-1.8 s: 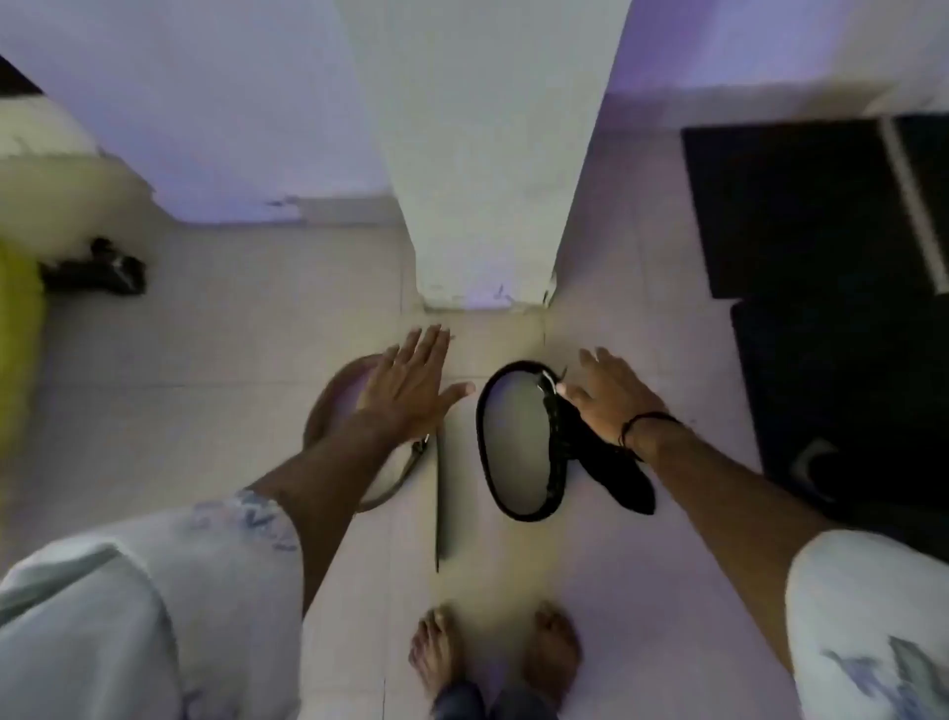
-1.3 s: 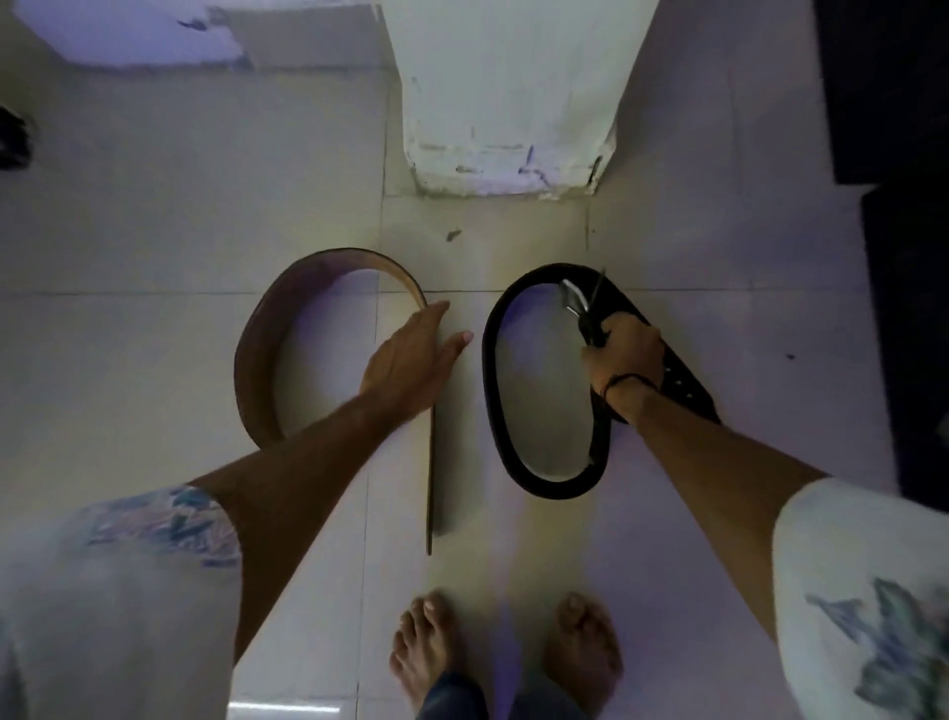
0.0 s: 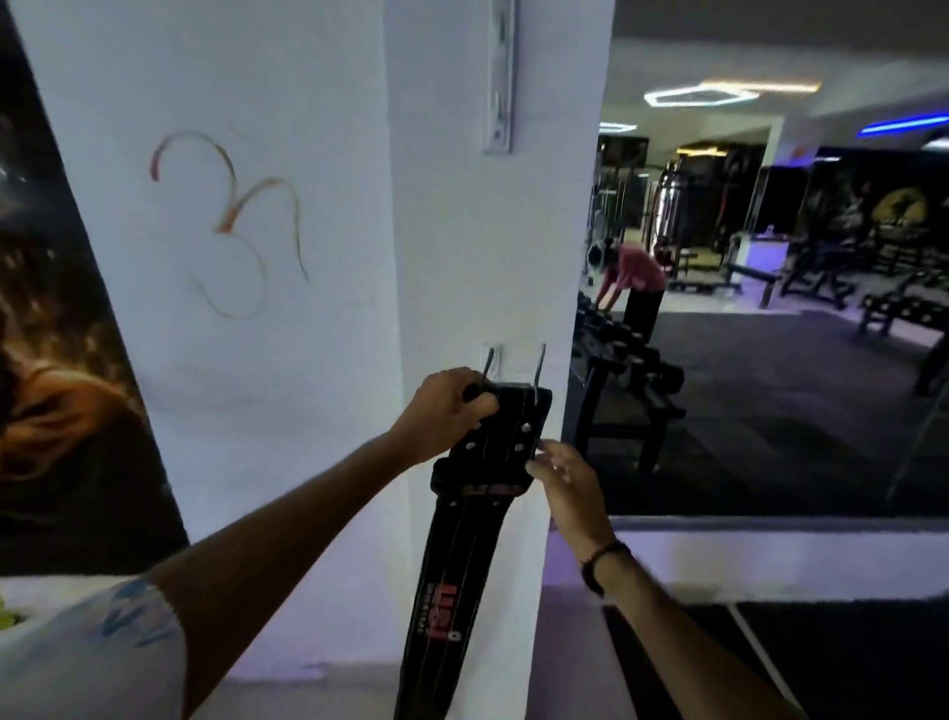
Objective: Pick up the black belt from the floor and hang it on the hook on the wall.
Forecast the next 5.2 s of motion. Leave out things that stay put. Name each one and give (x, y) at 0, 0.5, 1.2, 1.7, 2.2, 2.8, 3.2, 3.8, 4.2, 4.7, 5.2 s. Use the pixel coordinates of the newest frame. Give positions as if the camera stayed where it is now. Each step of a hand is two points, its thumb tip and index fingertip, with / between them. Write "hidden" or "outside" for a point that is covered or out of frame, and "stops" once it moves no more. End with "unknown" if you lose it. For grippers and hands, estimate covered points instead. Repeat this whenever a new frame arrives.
black USI weightlifting belt: (463, 542) (437, 417) (456, 389) (469, 336) (480, 344) (454, 348) (474, 333) (500, 323) (500, 316) (489, 320) (487, 360)
left hand: (492, 396)/(482, 409) (458, 128)/(415, 190) (484, 34)/(450, 98) outside outside/(435, 39) outside/(464, 67) (436, 71)/(434, 118) (460, 175)/(460, 187) (470, 347)/(466, 377) (443, 23)/(429, 33) (469, 112)/(472, 81)
right hand: (523, 463)/(530, 451) (480, 236)/(486, 263) (517, 246)/(499, 257) (488, 161)/(496, 156) (505, 168)/(510, 130) (538, 113)/(519, 136) (518, 72)/(511, 98) (541, 30)/(532, 61) (575, 34)/(565, 41) (553, 61)/(569, 41) (526, 87)/(533, 45)

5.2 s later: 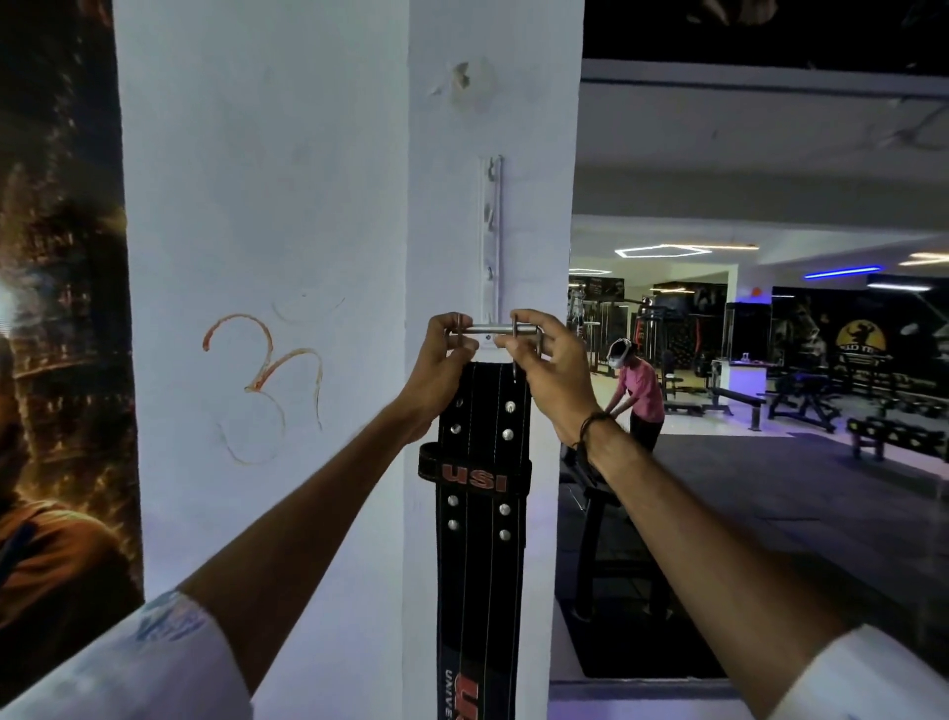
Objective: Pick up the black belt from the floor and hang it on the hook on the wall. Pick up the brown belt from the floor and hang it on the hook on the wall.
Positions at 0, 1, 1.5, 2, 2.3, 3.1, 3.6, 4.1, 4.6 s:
black USI weightlifting belt: (480, 534) (480, 478) (481, 484) (478, 489) (478, 493) outside stops
left hand: (466, 347)/(469, 326) (474, 344)/(473, 340) (474, 354)/(477, 346) (482, 327)/(470, 347) (484, 331)/(470, 343) (410, 650)/(395, 611) outside outside outside
right hand: (506, 338)/(509, 312) (505, 336)/(506, 334) (507, 335)/(508, 349) (510, 335)/(514, 350) (509, 343)/(507, 353) (456, 630)/(461, 603) outside outside outside

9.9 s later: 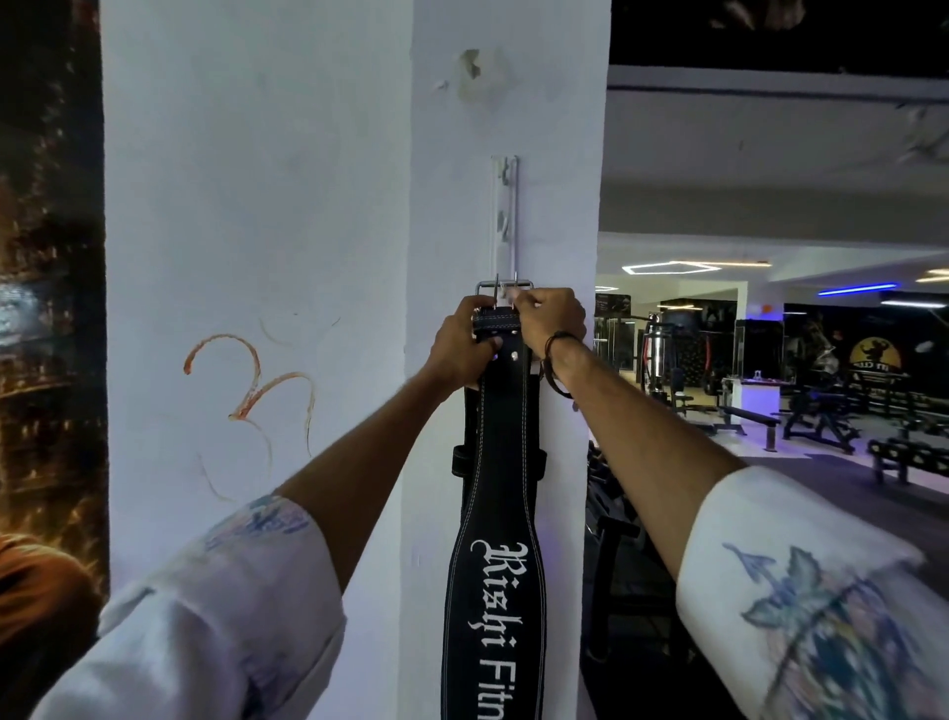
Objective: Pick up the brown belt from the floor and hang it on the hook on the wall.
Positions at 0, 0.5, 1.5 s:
brown-lined Rishi Fitness belt: (500, 512) (505, 522) (488, 546)
left hand: (496, 344)/(491, 307) (499, 291)/(493, 317) (474, 356)/(452, 304)
right hand: (519, 289)/(516, 312) (509, 297)/(521, 308) (526, 365)/(544, 322)

